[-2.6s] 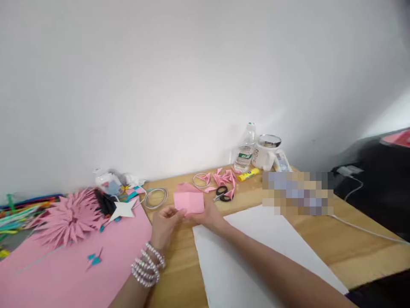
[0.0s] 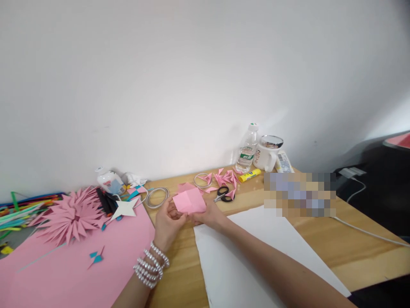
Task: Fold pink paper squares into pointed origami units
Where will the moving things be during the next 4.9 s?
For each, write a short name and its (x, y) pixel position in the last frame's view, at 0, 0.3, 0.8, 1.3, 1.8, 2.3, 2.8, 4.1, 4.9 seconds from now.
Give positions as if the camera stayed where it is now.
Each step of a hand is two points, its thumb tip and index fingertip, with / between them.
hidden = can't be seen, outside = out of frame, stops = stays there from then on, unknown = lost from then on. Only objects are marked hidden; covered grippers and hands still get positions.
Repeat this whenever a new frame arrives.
pink origami paper square: (190, 202) (190, 203) (188, 201) (180, 202) (187, 198) (188, 198) (190, 200) stops
left hand: (189, 213)/(179, 196) (184, 212)/(173, 193) (187, 208)/(184, 199) (178, 204)/(171, 194) (184, 207)/(181, 201) (190, 212)/(186, 205) (192, 212)/(189, 210) (197, 216)/(195, 210) (194, 217)/(194, 213)
right hand: (189, 218)/(187, 210) (191, 220)/(188, 215) (188, 215)/(187, 208) (190, 215)/(186, 211) (188, 212)/(191, 210) (190, 210)/(196, 201) (190, 210)/(190, 195) (192, 207)/(192, 194) (191, 211)/(193, 195)

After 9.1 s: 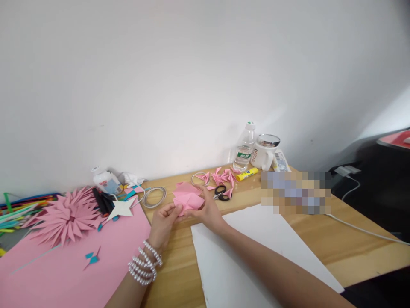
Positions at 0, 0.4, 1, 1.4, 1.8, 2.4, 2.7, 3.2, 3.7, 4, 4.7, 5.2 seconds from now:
pink origami paper square: (188, 202) (188, 202) (189, 203) (190, 205) (190, 205) (190, 206) (191, 206) (191, 206) (188, 202) (189, 201) (182, 203) (178, 202)
left hand: (184, 207)/(186, 205) (186, 210)/(184, 201) (186, 211)/(185, 203) (187, 211)/(185, 205) (187, 211)/(186, 205) (188, 213)/(188, 209) (189, 214)/(188, 210) (188, 212)/(189, 212) (185, 208)/(186, 208) (187, 209)/(187, 208) (175, 204)/(174, 202) (175, 202)/(176, 199)
right hand: (186, 213)/(195, 186) (187, 213)/(193, 190) (186, 214)/(187, 206) (187, 212)/(188, 206) (188, 211)/(188, 206) (189, 210)/(190, 206) (189, 210)/(190, 207) (191, 212)/(189, 210) (188, 212)/(194, 188) (192, 211)/(193, 191) (198, 205)/(192, 194) (184, 218)/(181, 209)

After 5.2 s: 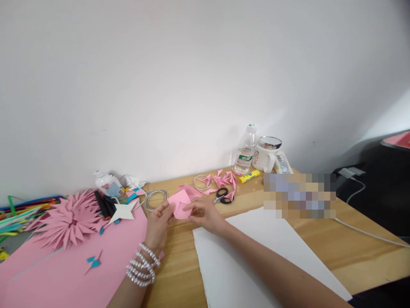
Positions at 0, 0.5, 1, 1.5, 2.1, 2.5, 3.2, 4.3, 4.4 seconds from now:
left hand: (177, 205)/(177, 202) (184, 210)/(185, 206) (188, 212)/(190, 207) (189, 214)/(190, 209) (188, 214)/(188, 210) (189, 216)/(188, 210) (190, 216)/(189, 212) (194, 222)/(195, 217) (194, 221)/(194, 216)
right hand: (186, 221)/(183, 212) (185, 218)/(188, 203) (189, 211)/(192, 205) (188, 212)/(189, 208) (187, 215)/(186, 208) (189, 214)/(186, 207) (190, 213)/(187, 207) (189, 219)/(187, 213) (189, 217)/(187, 212)

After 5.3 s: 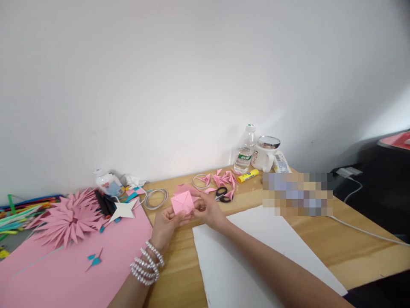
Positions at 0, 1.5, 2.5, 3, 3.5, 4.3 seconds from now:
pink origami paper square: (183, 204) (186, 206) (190, 215) (194, 217) (192, 215) (189, 206)
left hand: (189, 214)/(188, 207) (184, 207)/(185, 205) (186, 209)/(187, 207) (191, 213)/(193, 219) (189, 212)/(193, 215) (185, 207)/(190, 212)
right hand: (193, 211)/(190, 195) (192, 210)/(189, 201) (193, 209)/(188, 202) (191, 207)/(192, 197) (188, 210)/(188, 204) (190, 212)/(187, 201)

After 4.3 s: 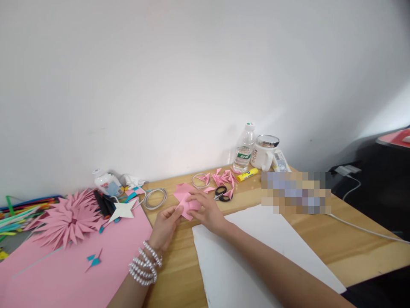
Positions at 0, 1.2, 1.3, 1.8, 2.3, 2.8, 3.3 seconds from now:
left hand: (184, 207)/(189, 211) (187, 208)/(190, 210) (189, 210)/(192, 211) (181, 205)/(183, 205) (182, 206)/(184, 207) (182, 206)/(182, 210) (187, 210)/(188, 202)
right hand: (190, 212)/(187, 201) (191, 201)/(197, 207) (192, 202)/(195, 206) (191, 216)/(183, 216) (188, 210)/(188, 214) (186, 218)/(184, 219) (189, 209)/(188, 210)

